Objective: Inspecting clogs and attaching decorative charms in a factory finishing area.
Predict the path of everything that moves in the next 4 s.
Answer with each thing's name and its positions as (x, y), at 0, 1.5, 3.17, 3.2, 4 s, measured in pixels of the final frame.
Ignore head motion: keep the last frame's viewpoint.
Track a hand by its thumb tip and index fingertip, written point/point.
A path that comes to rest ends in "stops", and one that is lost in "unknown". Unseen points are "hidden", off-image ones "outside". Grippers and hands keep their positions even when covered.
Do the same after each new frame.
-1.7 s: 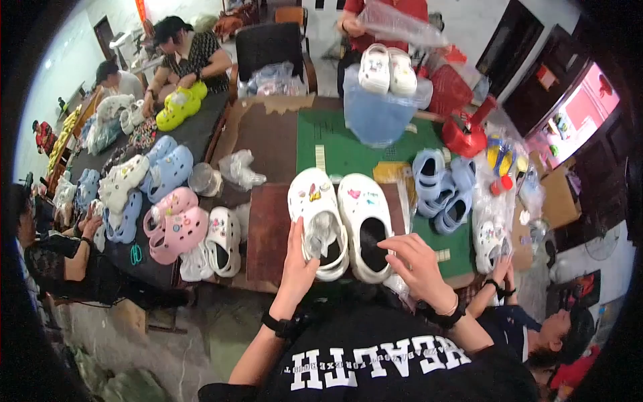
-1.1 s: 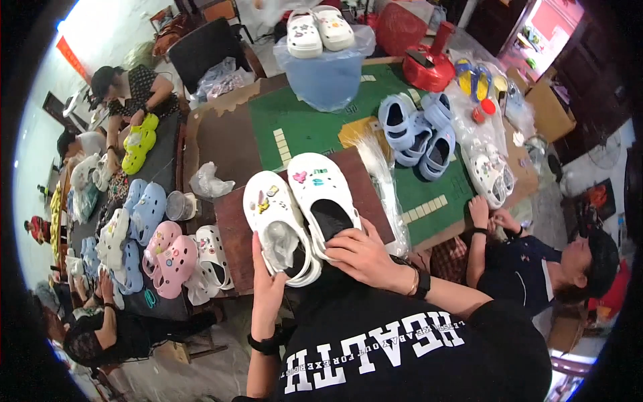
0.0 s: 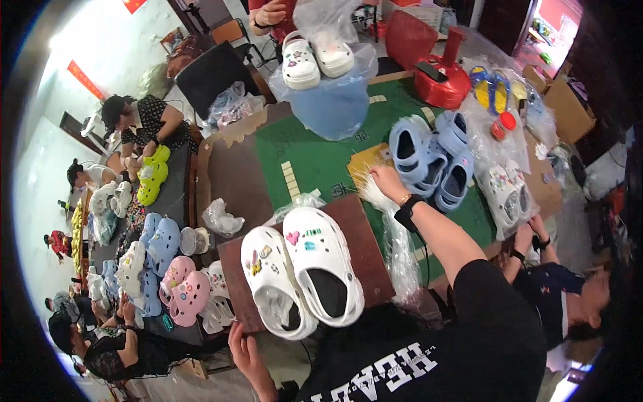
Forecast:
white clog with yellow and pink charms: (276, 281) (281, 271) stops
thin clear plastic tie: hidden (329, 290) (305, 287) (305, 288) (312, 287)
left hand: (249, 339)/(241, 327) (312, 317)/(302, 317) (319, 304)/(305, 301) (320, 304)/(306, 301) (321, 299)/(306, 295)
right hand: (372, 174)/(371, 173) (360, 276)/(351, 274) (322, 290)/(314, 296) (322, 290)/(314, 297) (327, 288)/(321, 291)

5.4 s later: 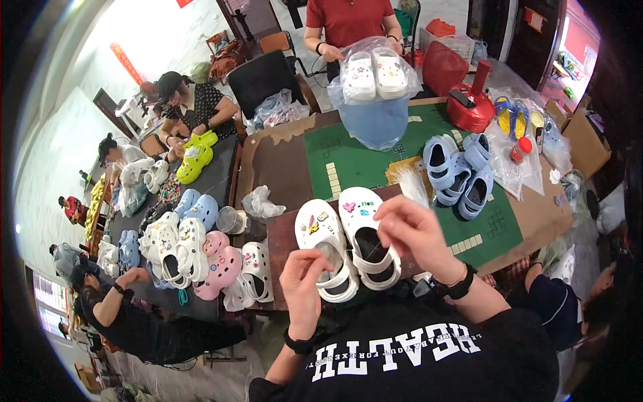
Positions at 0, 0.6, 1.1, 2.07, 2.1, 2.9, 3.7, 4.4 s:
white clog with yellow and pink charms: (325, 246) (325, 246) (331, 237) (322, 243) (322, 243) (321, 246) (342, 247) (331, 246)
white clog with pink heart and teal charms: (367, 233) (367, 233) (367, 233) (366, 229) (366, 230) (369, 227) (383, 222) (375, 222)
thin clear plastic tie: (354, 241) (315, 259) (305, 266) (288, 276) (288, 276) hidden hidden hidden
left hand: (321, 261)/(318, 256) (308, 257)/(307, 249) (296, 252)/(296, 247) (184, 262)/(174, 253) (178, 266)/(167, 256) (183, 239)/(181, 236) (298, 256)/(298, 251) (282, 255)/(282, 253)
right hand: (386, 222)/(377, 219) (328, 276)/(325, 268) (336, 265)/(334, 257) (344, 277)/(339, 270) (342, 277)/(337, 271) (366, 277)/(355, 268) (383, 281)/(375, 270) (378, 267)/(369, 257)

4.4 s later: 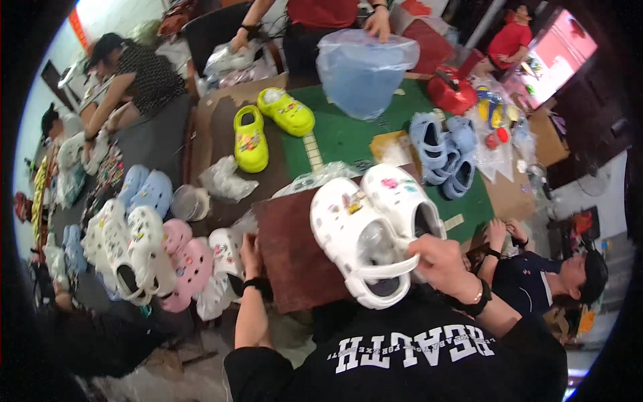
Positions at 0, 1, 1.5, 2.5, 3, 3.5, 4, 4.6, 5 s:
white clog with yellow and pink charms: (357, 239) (346, 233) stops
left hand: (255, 239)/(255, 236) (245, 261)/(244, 260) (324, 293)/(322, 289) (312, 278)/(315, 274) (333, 279)/(332, 276) (339, 278)/(334, 275) (336, 278)/(332, 278) (322, 282)/(325, 285) (313, 263)/(311, 252)
right hand: (415, 261)/(410, 252) (380, 260)/(371, 250) (371, 264)/(369, 261) (338, 275)/(332, 272) (344, 269)/(339, 266) (344, 270)/(341, 266) (346, 273)/(342, 271) (352, 284)/(349, 277) (360, 302)/(362, 288)

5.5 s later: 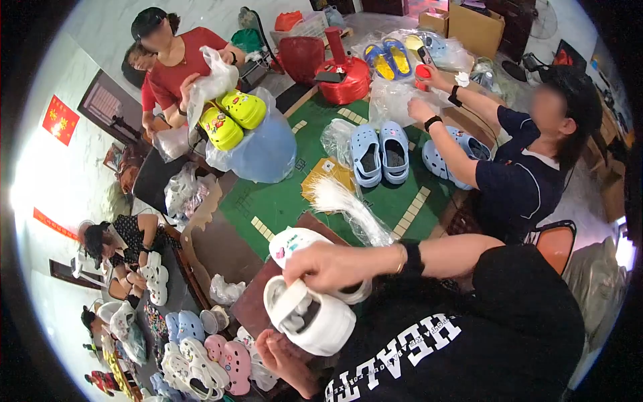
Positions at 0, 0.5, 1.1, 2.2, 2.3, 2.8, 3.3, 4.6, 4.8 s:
white clog with yellow and pink charms: (309, 317) (357, 303) (366, 232) (351, 129) stops
white clog with pink heart and teal charms: (306, 251) (325, 245) (354, 192) (372, 114) stops
white clog with red charms: hidden hidden hidden (229, 243) (229, 243) (229, 243) (232, 239) (263, 291) (269, 297)
white clog with green charms: hidden hidden hidden (229, 279) (229, 279) (225, 277) (236, 265) (294, 320) (303, 310)
left hand: (269, 339)/(271, 333) (303, 314)/(304, 302) (321, 286)/(312, 275) (251, 363)/(248, 359) (248, 352)/(244, 348) (246, 277)/(239, 273) (249, 250)/(231, 239) (278, 312)/(276, 307) (297, 309)/(279, 298)
right hand: (305, 287)/(294, 289) (372, 272)/(351, 275) (379, 191)/(371, 184) (376, 160)/(363, 155) (368, 180)/(357, 172) (347, 245)/(340, 225) (348, 252)/(342, 232) (294, 259)/(274, 243) (286, 246)/(272, 241)

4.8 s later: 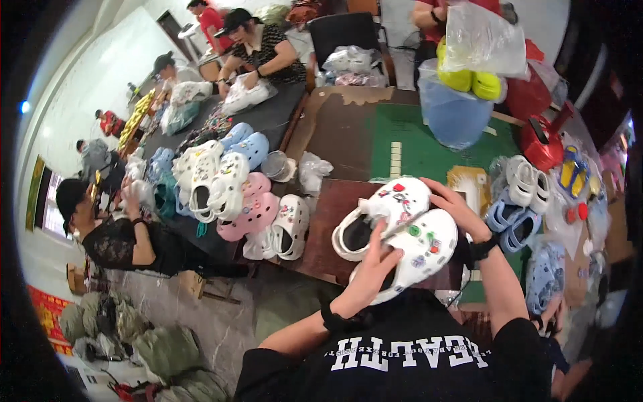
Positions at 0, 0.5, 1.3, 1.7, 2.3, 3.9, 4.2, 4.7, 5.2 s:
white clog with red charms: (384, 214) (386, 218) (386, 218) (386, 218) (376, 226) (377, 229) (377, 229) (381, 227) (382, 225)
white clog with green charms: (412, 255) (410, 258) (409, 255) (410, 255) (423, 245) (427, 240) stops
cream clog with small charms: (204, 184) (206, 183) (272, 164) (335, 128) stops
cream clog with small charms and paper stuffing: (231, 185) (234, 186) (285, 201) (345, 151) stops
left hand: (398, 248)/(385, 223) (221, 196)/(207, 195) (255, 180)/(256, 179) (302, 130)/(300, 121) (333, 251)/(342, 228) (337, 309)/(340, 301) (356, 302)/(360, 295) (376, 282)/(374, 271) (394, 285)/(383, 271)
right hand: (431, 197)/(423, 181) (444, 204)/(435, 195) (445, 208)/(437, 196) (454, 218)/(447, 212) (448, 216)/(448, 197) (469, 193)/(469, 197) (483, 179)/(478, 180) (545, 152)/(536, 144) (445, 282)/(437, 269)

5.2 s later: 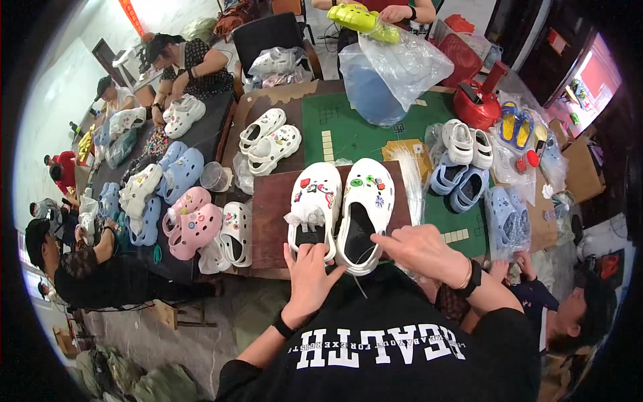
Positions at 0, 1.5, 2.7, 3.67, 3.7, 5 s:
thin clear plastic tie: (359, 281) (346, 239) (353, 239) (334, 259) (333, 259) (313, 244)
left hand: (343, 265)/(328, 254) (342, 245)/(339, 239) (321, 240)/(318, 236) (314, 273)/(315, 265) (315, 275)/(316, 267) (299, 248)/(299, 242)
right hand: (393, 250)/(381, 239) (354, 246)/(358, 241) (381, 235)/(381, 232) (358, 249)/(347, 252) (357, 250)/(346, 253) (319, 246)/(315, 238)

